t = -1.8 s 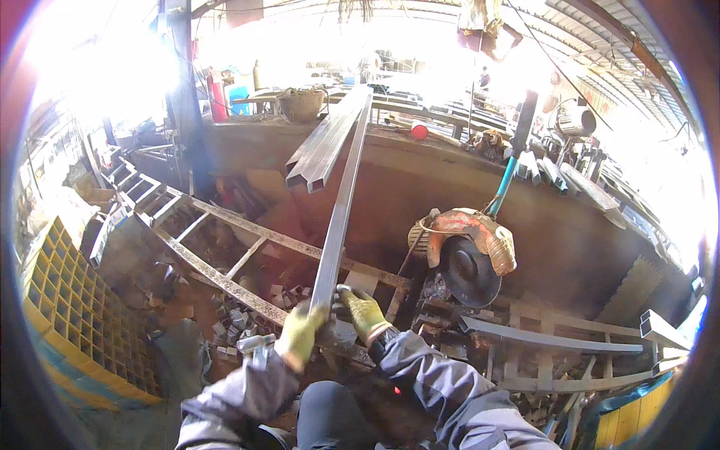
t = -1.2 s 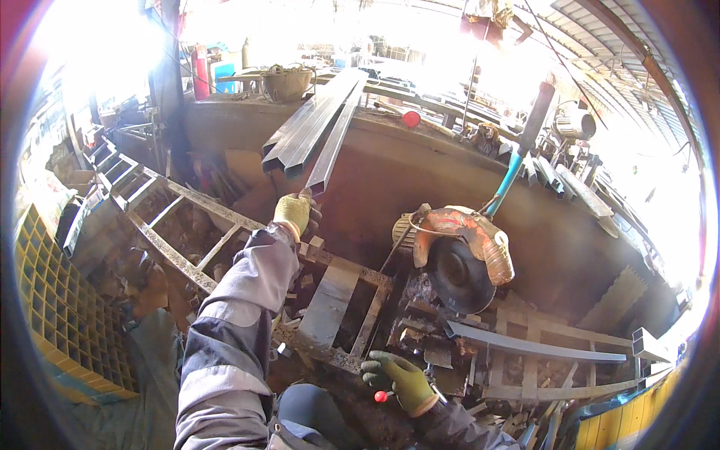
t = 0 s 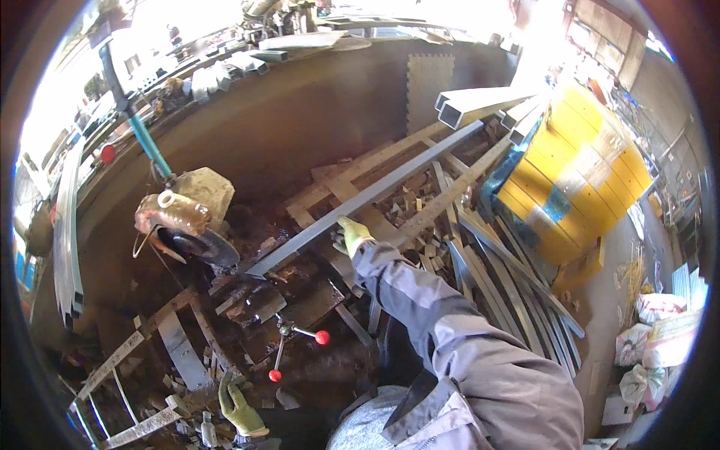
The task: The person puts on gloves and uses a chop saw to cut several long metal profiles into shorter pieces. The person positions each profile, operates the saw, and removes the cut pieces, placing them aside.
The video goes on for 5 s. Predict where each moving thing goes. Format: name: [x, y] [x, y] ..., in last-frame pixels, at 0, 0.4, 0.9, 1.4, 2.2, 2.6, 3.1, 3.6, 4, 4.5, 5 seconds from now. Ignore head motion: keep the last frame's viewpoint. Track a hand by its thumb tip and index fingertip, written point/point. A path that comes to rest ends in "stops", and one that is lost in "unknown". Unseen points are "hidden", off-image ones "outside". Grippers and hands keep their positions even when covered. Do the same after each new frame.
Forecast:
shorter square steel tube: [362, 199] [364, 194] [390, 212] [417, 245] [518, 316] [523, 297] [527, 282] [540, 280] hidden hidden hidden
long square steel tube: hidden [480, 93] [480, 93] [480, 93] [480, 93] [480, 93] [480, 93] [480, 93] [481, 92] [475, 99] [445, 177]
left hand: [230, 385]/[230, 375] [232, 383]/[230, 373] [325, 338]/[299, 302] [215, 402]/[197, 378] [367, 325]/[385, 294] [453, 299]/[474, 273] [357, 372]/[358, 348] [336, 373]/[343, 349] [328, 345]/[332, 323] [336, 327]/[338, 305] [390, 263]/[368, 218]
right hand: [338, 216]/[337, 221] [342, 199]/[343, 207] [384, 217]/[377, 216] [307, 306]/[292, 307] [474, 306]/[460, 300] [508, 295]/[499, 293] [496, 265]/[490, 267] [449, 185]/[436, 181] [458, 109]/[445, 89] [459, 119]/[447, 105] [409, 227]/[393, 219]

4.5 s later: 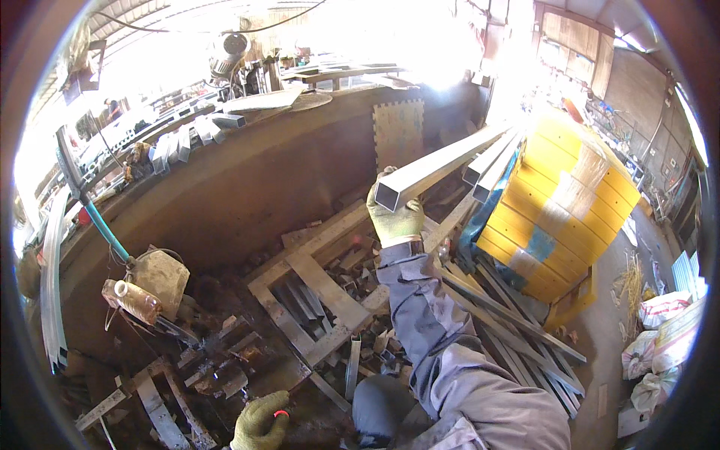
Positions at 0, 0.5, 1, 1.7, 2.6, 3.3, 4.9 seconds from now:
long square steel tube: [433, 155] [404, 247] [368, 276] [327, 264] [293, 288] [295, 288] [306, 288]
left hand: [284, 415]/[283, 396] [338, 352]/[311, 308] [284, 375]/[272, 354] [277, 330]/[269, 308] [261, 349]/[241, 329] [264, 347]/[243, 330] [223, 428]/[224, 420]
right hand: [413, 184]/[398, 170] [366, 306]/[349, 298] [361, 323]/[363, 309] [318, 293]/[308, 272] [289, 310]/[280, 296] [281, 315]/[270, 303] [267, 320]/[268, 308]

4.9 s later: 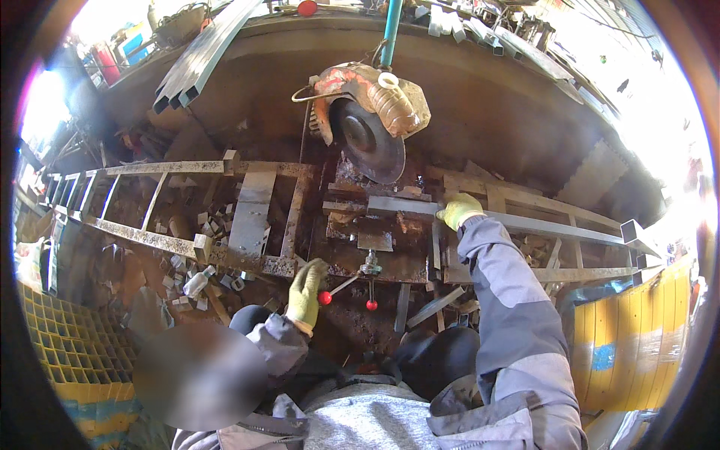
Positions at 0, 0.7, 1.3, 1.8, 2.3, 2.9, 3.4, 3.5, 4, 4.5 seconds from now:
long square steel tube: [504, 222] [483, 219] stops
orange chop saw head with teal handle: [366, 107] [366, 107] [366, 107] [366, 107] [367, 111] [375, 116] [380, 130] [386, 132] stops
left hand: [325, 270]/[327, 262] [328, 262]/[349, 265] [379, 276]/[382, 285] [318, 222]/[333, 218] [346, 249]/[358, 244] [337, 248]/[349, 243] [358, 282]/[364, 278] [347, 272]/[355, 266] [340, 271]/[341, 267] [348, 282]/[349, 278]
right hand: [439, 214]/[445, 206] [392, 280]/[399, 269] [344, 302]/[342, 292] [472, 134]/[458, 132] outside outside outside outside outside outside

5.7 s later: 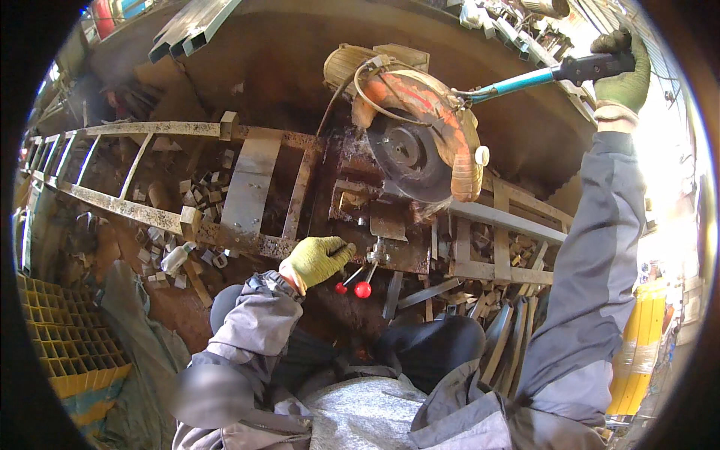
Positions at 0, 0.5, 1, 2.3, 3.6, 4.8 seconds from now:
right hand: [630, 40]/[618, 35] [636, 47]/[620, 35] [643, 60]/[626, 46] [638, 103]/[628, 81] [654, 135]/[640, 116] [642, 136]/[632, 117]

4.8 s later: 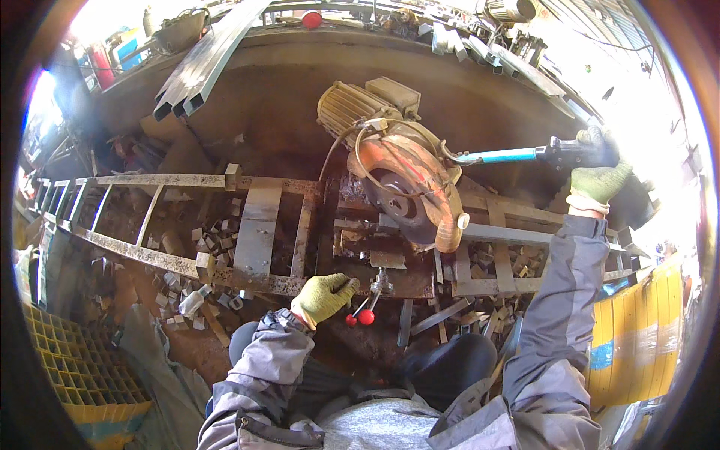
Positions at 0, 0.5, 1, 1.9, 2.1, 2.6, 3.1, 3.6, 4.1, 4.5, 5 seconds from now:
orange chop saw head with teal handle: [405, 178] [405, 178] [410, 180] [399, 129] [400, 129] [387, 132] stops
left hand: [355, 284]/[354, 290] [354, 282]/[354, 290] [365, 282]/[367, 287] [356, 276]/[357, 280] [355, 274]/[356, 280] [351, 275]/[351, 278] [344, 273]/[347, 280] [364, 291]/[362, 285] [386, 309]/[370, 300] [368, 308]/[363, 303] [353, 306]/[338, 310]
right hand: [619, 142]/[608, 125] [624, 153]/[605, 132] [629, 152]/[610, 134] outside outside [392, 241]/[397, 232] [416, 259]/[416, 252] [483, 266]/[482, 260] [340, 316]/[338, 310] [336, 313]/[336, 311] [385, 309]/[391, 313]

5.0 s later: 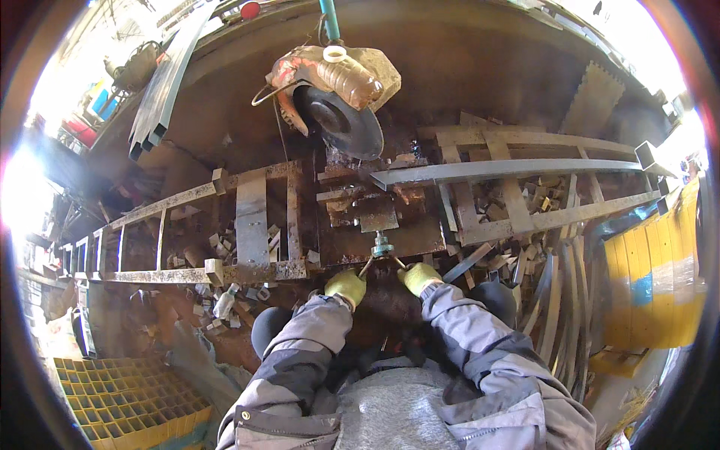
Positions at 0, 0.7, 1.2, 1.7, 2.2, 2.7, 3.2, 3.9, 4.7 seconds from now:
long square steel tube: [506, 168] [506, 168] [513, 160] [516, 179] [506, 189] [457, 174] [410, 174] [347, 186] [309, 192]
left hand: [365, 273]/[353, 280] [428, 264]/[446, 284] [431, 186]/[424, 156] [439, 191]/[425, 186] [438, 219]/[428, 187] [318, 210]/[319, 185] [218, 219]/[222, 200] [277, 210]/[283, 191] [251, 213]/[258, 197]
right hand: [398, 269]/[408, 273] [449, 196]/[439, 197] [486, 166]/[474, 166] [501, 192]/[489, 182] [483, 188]/[473, 189] [461, 192]/[454, 192] [494, 171]/[501, 151] [474, 177]/[475, 162] [467, 177]/[468, 156]

